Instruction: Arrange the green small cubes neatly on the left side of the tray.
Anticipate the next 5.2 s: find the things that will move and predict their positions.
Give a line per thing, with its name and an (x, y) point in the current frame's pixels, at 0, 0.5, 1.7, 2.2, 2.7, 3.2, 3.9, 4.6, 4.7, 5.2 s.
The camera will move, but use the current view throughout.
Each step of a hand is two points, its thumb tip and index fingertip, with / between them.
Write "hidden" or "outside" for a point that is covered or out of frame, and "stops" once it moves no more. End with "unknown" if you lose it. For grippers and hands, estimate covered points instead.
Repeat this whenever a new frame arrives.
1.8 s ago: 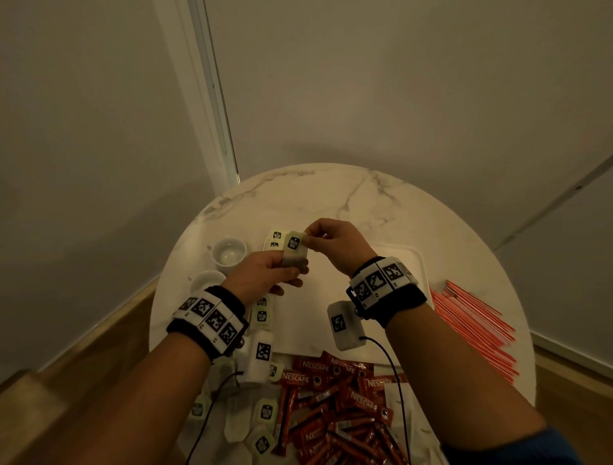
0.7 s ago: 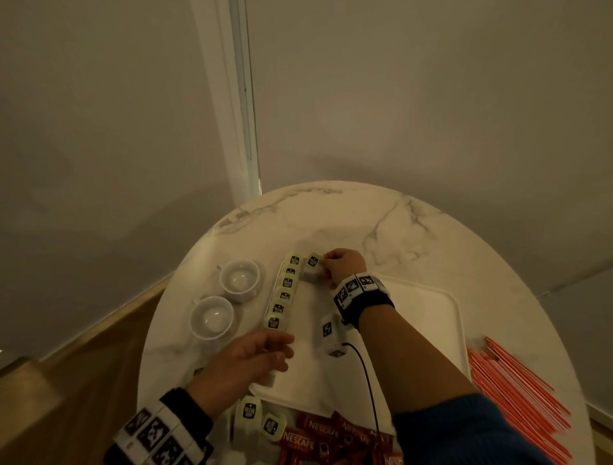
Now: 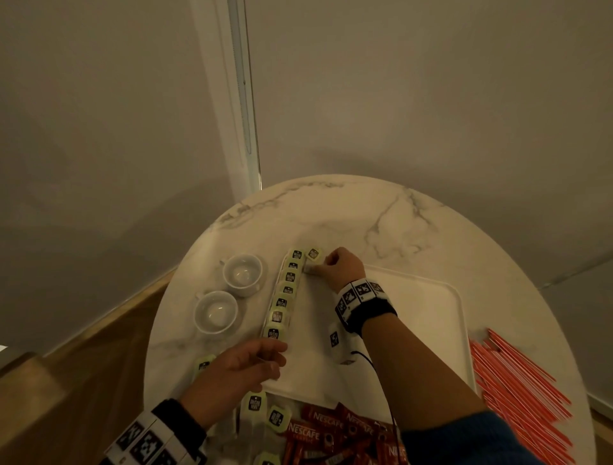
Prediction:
green-tagged tea bag: (254, 408) (254, 408) (254, 408) (256, 414) (300, 379) (321, 377) (321, 364) (316, 370) (316, 368) (322, 337)
left hand: (278, 370)/(288, 347) (275, 374)/(285, 349) (248, 379)/(244, 374) (264, 415)/(259, 392) (297, 382)/(299, 362) (292, 362)/(308, 367) (293, 365)/(297, 368) (329, 379)/(343, 372) (328, 373)/(347, 375) (316, 356)/(334, 347)
right hand: (306, 266)/(326, 264) (309, 269)/(320, 262) (311, 309)/(317, 304) (270, 414)/(279, 403) (308, 395)/(308, 395) (327, 402)/(320, 381) (328, 384)/(330, 373) (323, 347)/(327, 351) (323, 345)/(328, 348) (330, 319)/(333, 324)

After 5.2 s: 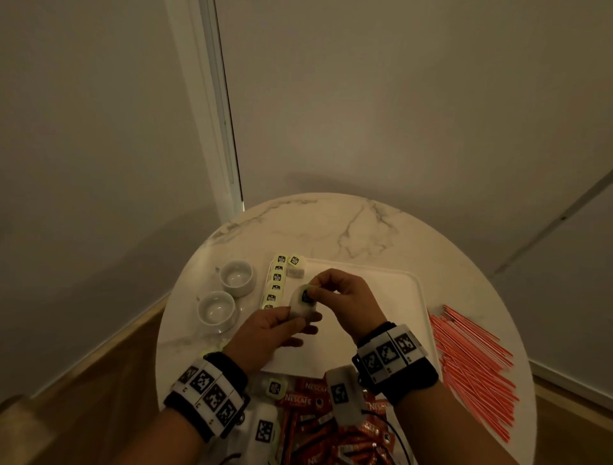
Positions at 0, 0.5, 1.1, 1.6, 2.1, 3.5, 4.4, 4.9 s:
green-tagged tea bag: (304, 301) (300, 292) (296, 272) stops
left hand: (301, 319)/(314, 312) (283, 329)/(286, 323) (281, 338)/(284, 330) (284, 343)/(289, 334) (298, 302)/(297, 282) (306, 301)/(303, 280) (303, 310)/(301, 289) (301, 304)/(297, 286)
right hand: (309, 290)/(311, 292) (302, 285)/(304, 284) (298, 266)/(300, 263) (297, 267)/(300, 263) (297, 269)/(305, 267) (304, 263)/(289, 259) (299, 265)/(302, 266) (302, 259)/(307, 259)

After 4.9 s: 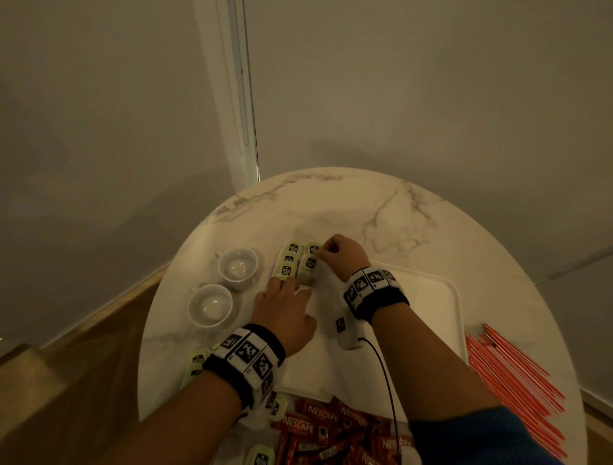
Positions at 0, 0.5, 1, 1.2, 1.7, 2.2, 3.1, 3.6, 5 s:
green-tagged tea bag: hidden hidden hidden (253, 402) (266, 393) (319, 363) (324, 362) (319, 371) (306, 347)
green-tagged tea bag: hidden (219, 387) (227, 388) (234, 396) (267, 375) (254, 354) (262, 384) (265, 417) (272, 367)
left hand: (312, 312)/(310, 286) (211, 361)/(213, 354) (235, 389)/(223, 368) (240, 381)/(228, 385) (281, 375)/(290, 359) (273, 338)/(289, 327) (296, 365)/(300, 382) (316, 400)/(318, 390) (311, 360)/(307, 371)
right hand: (318, 252)/(324, 252) (312, 343)/(315, 350) (267, 412)/(272, 404) (260, 417)/(267, 400) (270, 403)/(279, 394) (310, 392)/(314, 370) (322, 406)/(321, 362) (319, 391)/(319, 361) (306, 329)/(305, 336)

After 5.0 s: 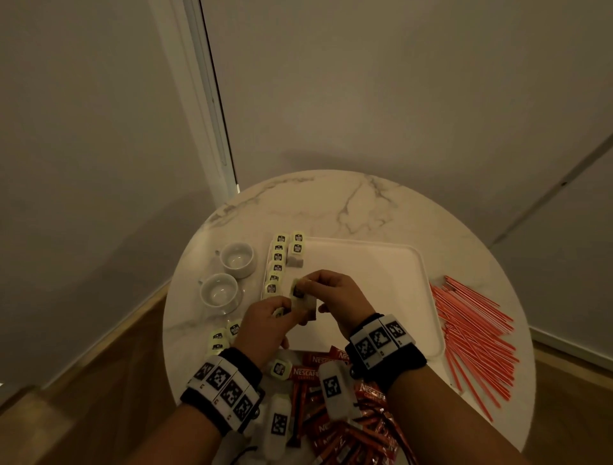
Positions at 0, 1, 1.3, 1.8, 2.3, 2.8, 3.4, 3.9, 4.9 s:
green-tagged tea bag: (303, 298) (294, 262) (295, 264) (294, 265) (295, 259) stops
green-tagged tea bag: (279, 312) hidden hidden hidden hidden hidden (283, 272) (296, 270) (299, 286)
left hand: (307, 306)/(306, 314) (281, 319)/(281, 313) (279, 315)/(280, 310) (288, 308)/(293, 301) (296, 270)/(302, 266) (297, 276)/(305, 269) (280, 263)/(290, 263) (289, 255)/(298, 251) (285, 291)/(287, 287)
right hand: (300, 283)/(301, 289) (300, 270)/(311, 259) (298, 268)/(311, 260) (303, 271)/(307, 264) (301, 272)/(304, 266) (300, 274)/(301, 268) (299, 271)/(308, 267) (298, 272)/(303, 271) (301, 284)/(305, 282)

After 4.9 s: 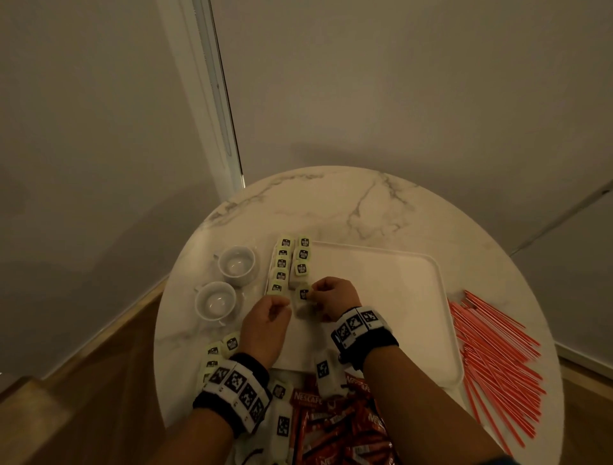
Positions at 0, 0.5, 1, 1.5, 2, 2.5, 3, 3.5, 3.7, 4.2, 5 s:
green-tagged tea bag: (304, 298) (297, 284) (298, 283) stops
green-tagged tea bag: (280, 391) (280, 391) (280, 391) (280, 391) (280, 391) (280, 391) (276, 394) (283, 387) (293, 379) (314, 344) (307, 314)
green-tagged tea bag: hidden hidden hidden hidden hidden (241, 388) (245, 391) (244, 389) (246, 386) (259, 376) hidden
left hand: (288, 305)/(290, 300) (300, 318)/(302, 301) (302, 327)/(303, 294) (306, 322)/(307, 296) (306, 318)/(307, 289) (257, 325)/(263, 320) (250, 387)/(248, 358) (245, 380)/(245, 357) (246, 384)/(246, 360) (274, 337)/(281, 325) (293, 301)/(303, 300)
right hand: (306, 296)/(310, 294) (300, 282)/(305, 279) (299, 273)/(311, 272) (303, 265)/(308, 274) (300, 273)/(311, 275) (305, 317)/(310, 319) (276, 386)/(291, 373) (282, 388)/(286, 379) (283, 375)/(283, 341) (325, 322)/(317, 319) (308, 327)/(307, 320)

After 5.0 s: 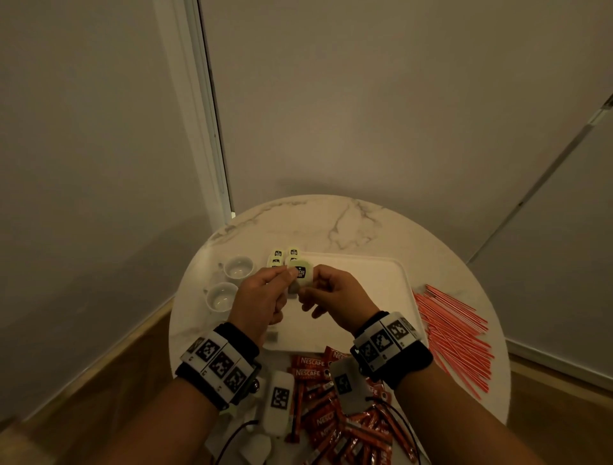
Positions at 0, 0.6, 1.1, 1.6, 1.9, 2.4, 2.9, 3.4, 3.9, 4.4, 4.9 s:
green-tagged tea bag: (300, 275) (294, 284) (314, 278) (307, 275) (309, 273) (307, 291) (296, 292) (290, 289) stops
green-tagged tea bag: hidden hidden hidden hidden hidden hidden (266, 325) (257, 313) (270, 311) stops
left hand: (290, 270)/(297, 272) (286, 270)/(292, 277) (292, 278)/(301, 281) (288, 275)/(298, 276) (295, 281)/(301, 279) (306, 302)/(313, 298) (272, 307)/(274, 311) (257, 334)/(264, 319) (272, 314)/(273, 316) (272, 318)/(273, 318) (267, 320)/(271, 317)
right hand: (301, 291)/(300, 288) (297, 299)/(295, 302) (312, 289)/(305, 284) (309, 296)/(302, 289) (311, 291)/(305, 288) (308, 282)/(309, 283) (299, 293)/(299, 295) (290, 295)/(296, 289) (285, 292)/(299, 287) stops

